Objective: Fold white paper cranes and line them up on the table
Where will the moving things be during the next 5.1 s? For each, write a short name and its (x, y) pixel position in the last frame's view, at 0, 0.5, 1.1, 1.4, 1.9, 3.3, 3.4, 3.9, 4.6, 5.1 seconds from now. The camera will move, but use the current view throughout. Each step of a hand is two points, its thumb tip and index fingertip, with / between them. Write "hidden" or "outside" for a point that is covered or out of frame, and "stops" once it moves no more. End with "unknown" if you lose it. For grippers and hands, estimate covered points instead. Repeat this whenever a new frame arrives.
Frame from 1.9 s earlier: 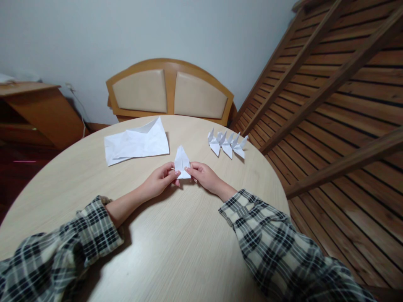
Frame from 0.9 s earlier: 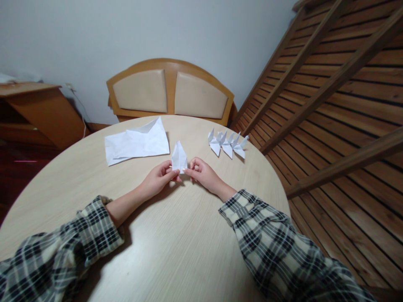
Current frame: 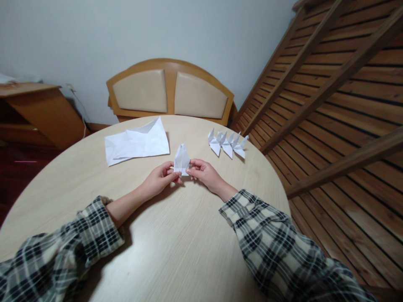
white paper crane: (182, 161) (180, 162) (180, 162) (180, 165) (181, 168) (181, 170) (181, 170) (181, 170) (181, 168) (180, 171)
left hand: (182, 173)/(182, 170) (181, 171)/(181, 171) (179, 170)/(181, 171) (176, 171)/(181, 169) (180, 170)/(182, 169) (182, 172)/(181, 173) (182, 173)/(181, 174) (183, 173)/(183, 174) (180, 171)/(174, 160) (181, 173)/(179, 172)
right hand: (185, 171)/(182, 166) (186, 171)/(181, 170) (188, 173)/(180, 169) (188, 172)/(180, 170) (187, 172)/(179, 170) (181, 172)/(189, 181) (180, 174)/(188, 181) (181, 175)/(184, 181) (181, 173)/(182, 171) (181, 174)/(184, 172)

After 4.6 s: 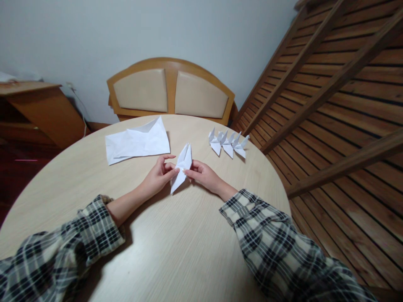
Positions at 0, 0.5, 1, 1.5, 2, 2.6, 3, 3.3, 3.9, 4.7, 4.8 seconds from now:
white paper crane: (182, 168) (180, 170) (181, 165) (181, 166) (180, 167) (180, 168) (181, 168) (181, 168) (178, 169) (173, 163) (174, 163)
left hand: (181, 170)/(175, 159) (182, 172)/(180, 171) (179, 166)/(180, 172) (179, 168)/(179, 170) (182, 171)/(179, 168) (185, 175)/(178, 172) (184, 175)/(179, 171) (185, 174)/(181, 171) (182, 174)/(180, 169) stops
right hand: (182, 172)/(182, 170) (182, 173)/(184, 171) (182, 172)/(180, 171) (185, 169)/(190, 163) (184, 170)/(186, 164) (183, 172)/(185, 162) (184, 170)/(186, 168) (184, 167)/(186, 167) (181, 172)/(176, 166) (179, 179)/(166, 176) (179, 178)/(167, 174)

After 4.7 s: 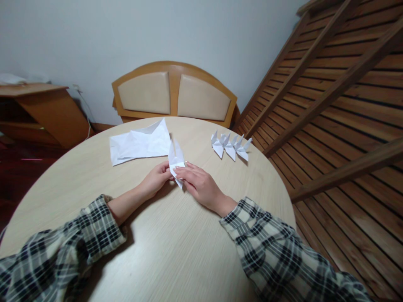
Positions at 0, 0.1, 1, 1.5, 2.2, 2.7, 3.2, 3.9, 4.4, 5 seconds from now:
white paper crane: (176, 165) (177, 165) (176, 162) (180, 170) (181, 173) (181, 173) (181, 173) (186, 184) (189, 190) (188, 196)
left hand: (181, 172)/(181, 169) (182, 173)/(182, 169) (179, 165)/(176, 171) (181, 167)/(181, 174) (182, 169)/(180, 175) (181, 169)/(179, 176) (183, 171)/(181, 175) (188, 181)/(183, 188) (180, 169)/(182, 169) (181, 174)/(183, 171)
right hand: (182, 181)/(169, 178) (182, 180)/(170, 176) (176, 186)/(169, 183) (189, 168)/(187, 158) (185, 169)/(188, 179) (184, 171)/(188, 180) (184, 170)/(187, 178) (186, 167)/(187, 173) (185, 169)/(183, 177) (179, 176)/(179, 184)

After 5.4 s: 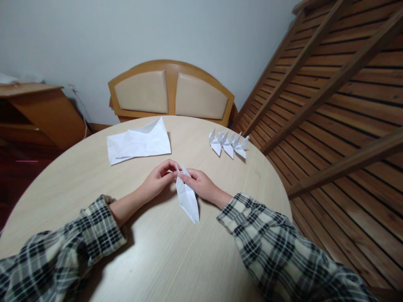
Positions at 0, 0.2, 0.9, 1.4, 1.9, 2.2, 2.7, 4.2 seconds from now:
white paper crane: (186, 194) (189, 193) (189, 189) (190, 188) (190, 189) (190, 190) (190, 191) (184, 185)
left hand: (180, 173)/(179, 171) (181, 173)/(178, 172) (180, 172)/(178, 172) (180, 172)/(177, 172) (181, 172)/(179, 175) (182, 172)/(179, 179) (182, 173)/(179, 180) (175, 166)/(173, 174)
right hand: (177, 175)/(178, 182) (178, 173)/(178, 179) (182, 168)/(182, 176) (183, 168)/(182, 175) (183, 167)/(185, 175) (182, 169)/(185, 176) (182, 170)/(184, 178) (181, 171)/(180, 174)

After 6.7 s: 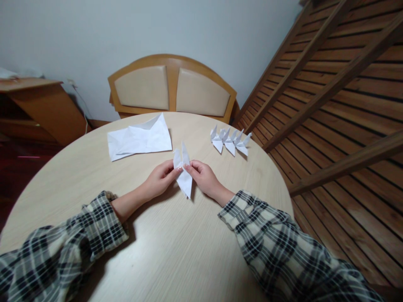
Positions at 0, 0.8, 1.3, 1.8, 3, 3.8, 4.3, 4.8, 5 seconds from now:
white paper crane: (184, 172) (183, 166) (184, 162) (176, 163) (181, 170) (184, 177) (185, 175) (186, 172) (188, 170)
left hand: (183, 168)/(183, 171) (177, 161)/(174, 163) (178, 161)/(175, 170) (173, 156)/(171, 167) (177, 161)/(173, 173) (180, 168)/(171, 179) (179, 167)/(171, 177) (178, 164)/(170, 174) (177, 161)/(171, 173)
right hand: (182, 165)/(185, 172) (183, 166)/(188, 170) (184, 164)/(188, 166) (183, 171)/(181, 168) (189, 158)/(198, 170) (189, 162)/(203, 173) (190, 161)/(205, 172) (193, 158)/(206, 169) (195, 156)/(207, 167)

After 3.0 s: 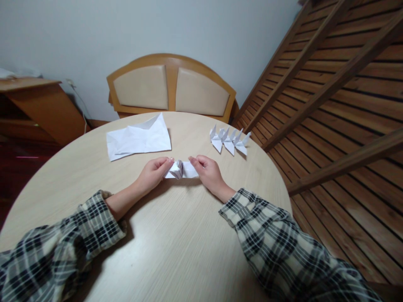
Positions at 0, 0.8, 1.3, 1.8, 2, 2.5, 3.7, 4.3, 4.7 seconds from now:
right hand: (188, 157)/(198, 170) (188, 162)/(203, 173) (189, 161)/(204, 172) (192, 158)/(206, 169) (194, 155)/(206, 167) (196, 150)/(207, 164) (196, 150)/(209, 164) (195, 152)/(208, 165) (195, 153)/(207, 165)

